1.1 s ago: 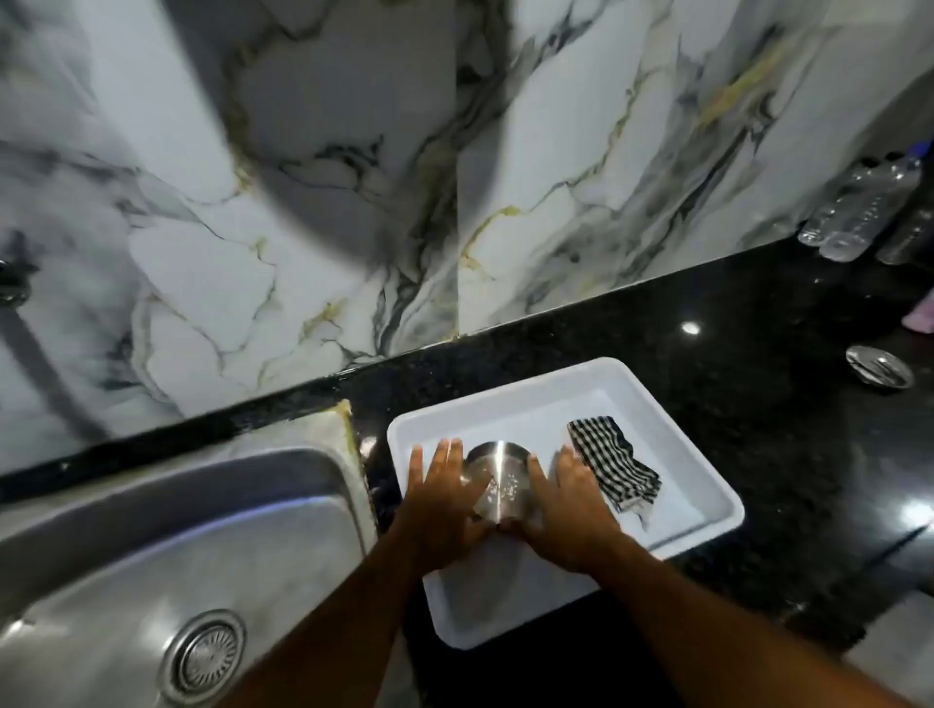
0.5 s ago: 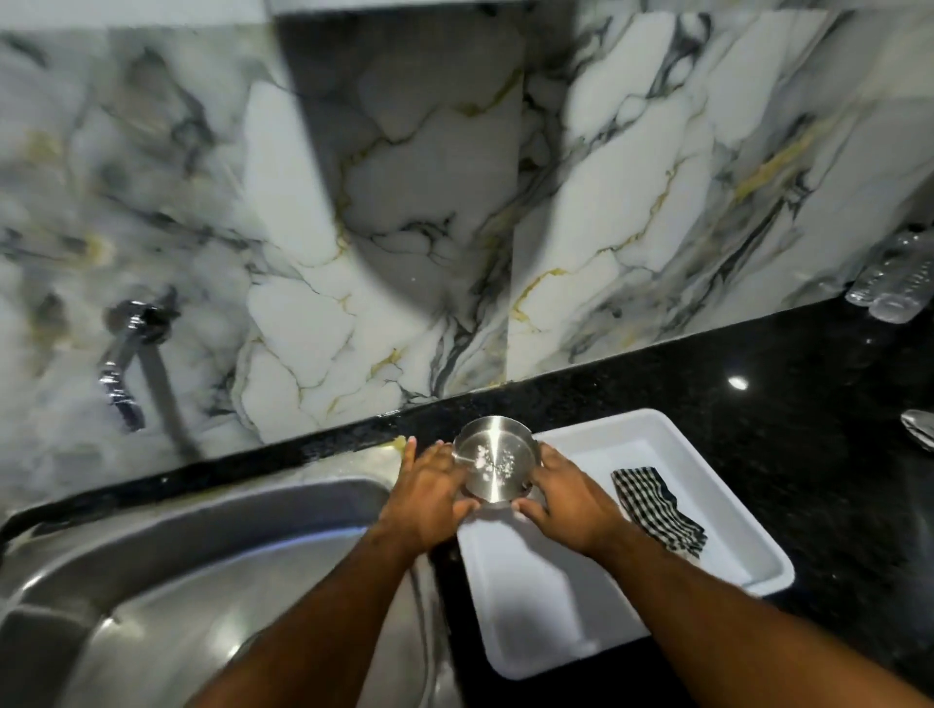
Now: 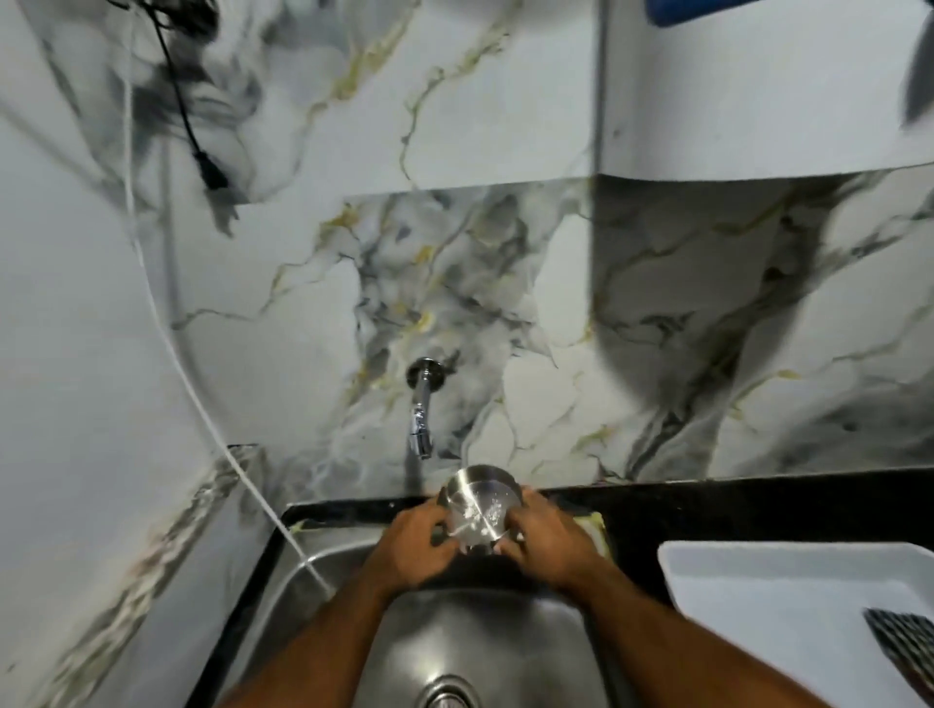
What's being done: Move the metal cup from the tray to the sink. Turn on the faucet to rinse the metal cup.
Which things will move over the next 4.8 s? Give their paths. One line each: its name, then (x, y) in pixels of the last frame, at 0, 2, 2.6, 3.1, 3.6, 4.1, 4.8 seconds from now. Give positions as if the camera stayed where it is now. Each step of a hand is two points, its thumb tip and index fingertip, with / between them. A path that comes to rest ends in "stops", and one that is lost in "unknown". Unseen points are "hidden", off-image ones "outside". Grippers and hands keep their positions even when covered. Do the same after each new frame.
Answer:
round steel cup: (479, 507) (412, 513) (428, 511) (438, 517) (444, 528) (451, 531) (472, 509)
chrome faucet handle: (419, 431) (421, 418) (426, 413) (426, 425) stops
left hand: (453, 541)/(453, 539) (400, 491)/(422, 500) (400, 491)/(424, 497) (404, 497)/(429, 505) (409, 499)/(424, 514) (417, 453)/(420, 450) (432, 448)/(430, 439)
right hand: (499, 543)/(507, 522) (408, 435)/(419, 434) (420, 440)/(443, 424) (455, 451)/(473, 459) (475, 510)/(471, 510) (484, 518)/(487, 513) (482, 526)/(470, 475)

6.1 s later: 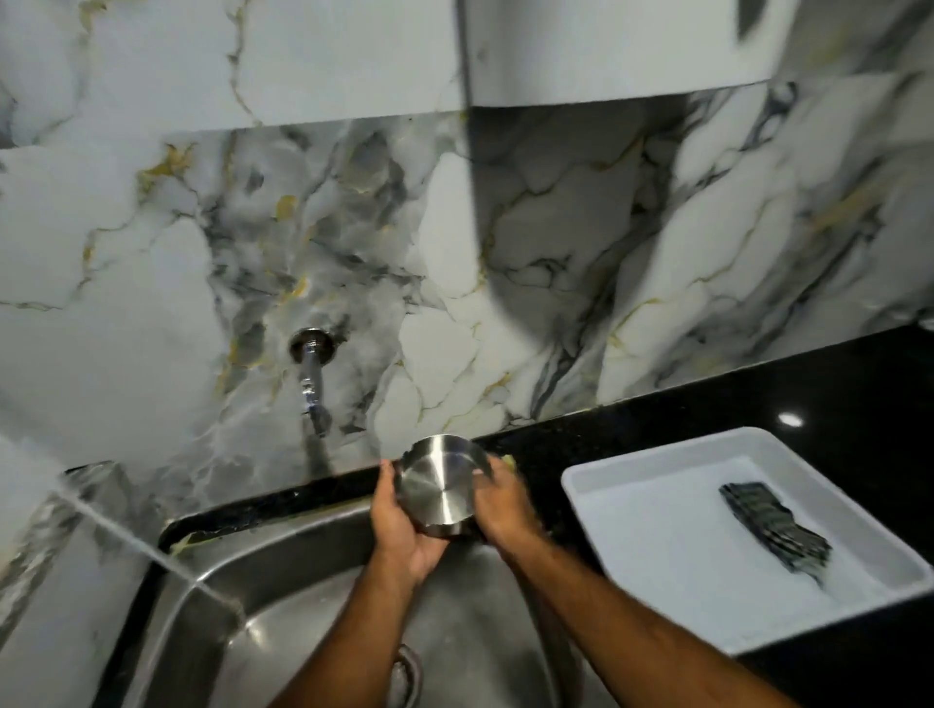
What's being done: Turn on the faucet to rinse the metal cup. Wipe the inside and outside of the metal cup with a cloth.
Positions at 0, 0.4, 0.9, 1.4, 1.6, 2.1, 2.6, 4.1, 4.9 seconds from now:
round steel cup: (441, 483) (612, 472) (695, 501) (579, 481) (461, 487) (342, 452) (354, 430) (355, 445) (350, 448)
black and white checkered cloth: (778, 528) (778, 528) (746, 514) (564, 420) (443, 444) (353, 407) (378, 467) (356, 479) (435, 425)
left hand: (388, 460)/(442, 459) (578, 451)/(621, 449) (665, 478)/(691, 477) (550, 454)/(587, 451) (433, 447)/(480, 436) (316, 423)/(369, 405) (319, 420)/(376, 408) (315, 426)/(360, 420) (319, 457)/(319, 447)
right hand: (471, 468)/(464, 455) (659, 437)/(657, 432) (759, 531)/(735, 490) (622, 445)/(579, 403) (496, 497)/(448, 444) (378, 474)/(330, 414) (379, 468)/(326, 468) (402, 494)/(379, 492) (447, 421)/(426, 364)

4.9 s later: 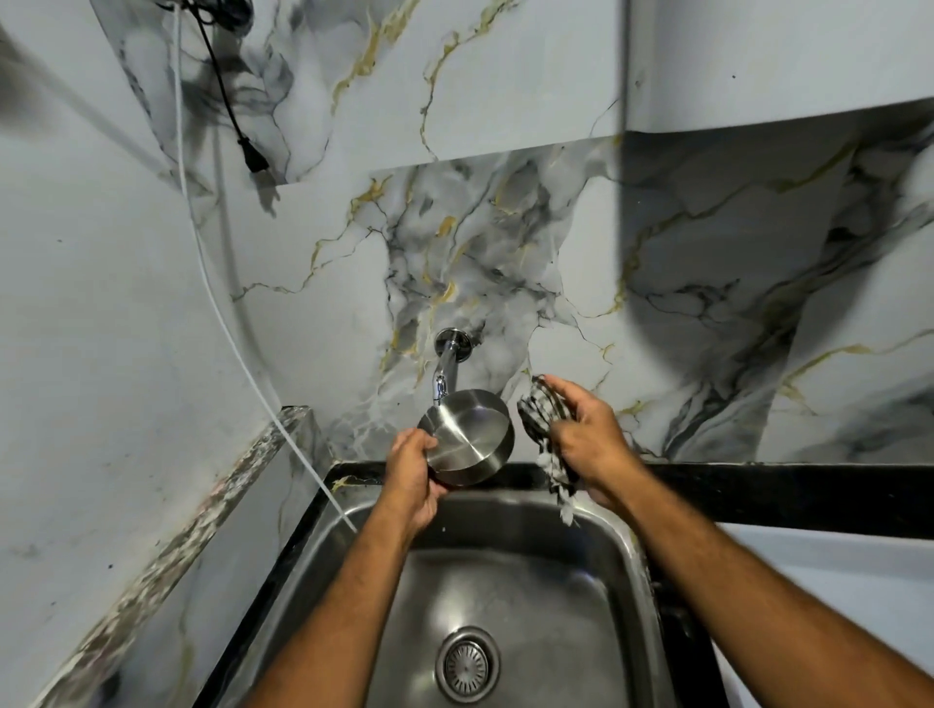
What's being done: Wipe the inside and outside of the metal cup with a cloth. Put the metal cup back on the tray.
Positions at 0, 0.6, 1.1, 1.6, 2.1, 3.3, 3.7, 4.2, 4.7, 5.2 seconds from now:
round steel cup: (466, 436) (465, 467) (486, 480) (490, 453) (489, 434) (643, 502) (826, 573) (771, 543) (728, 549) (819, 624)
black and white checkered cloth: (546, 435) (528, 463) (540, 464) (539, 470) (529, 455) (761, 534) outside outside stops
left hand: (439, 438)/(441, 429) (445, 448)/(456, 455) (461, 451)/(474, 461) (456, 439)/(471, 446) (466, 453)/(469, 451) (612, 505)/(614, 495) (790, 566)/(785, 558) (738, 542)/(735, 523) (694, 512)/(686, 525) (800, 622)/(787, 618)
right hand: (553, 434)/(543, 376) (540, 486)/(510, 416) (543, 477)/(526, 409) (542, 482)/(538, 409) (537, 506)/(544, 424) (769, 575)/(771, 506) outside (874, 556)/(860, 544) (780, 544)/(770, 520) (855, 616)/(857, 603)

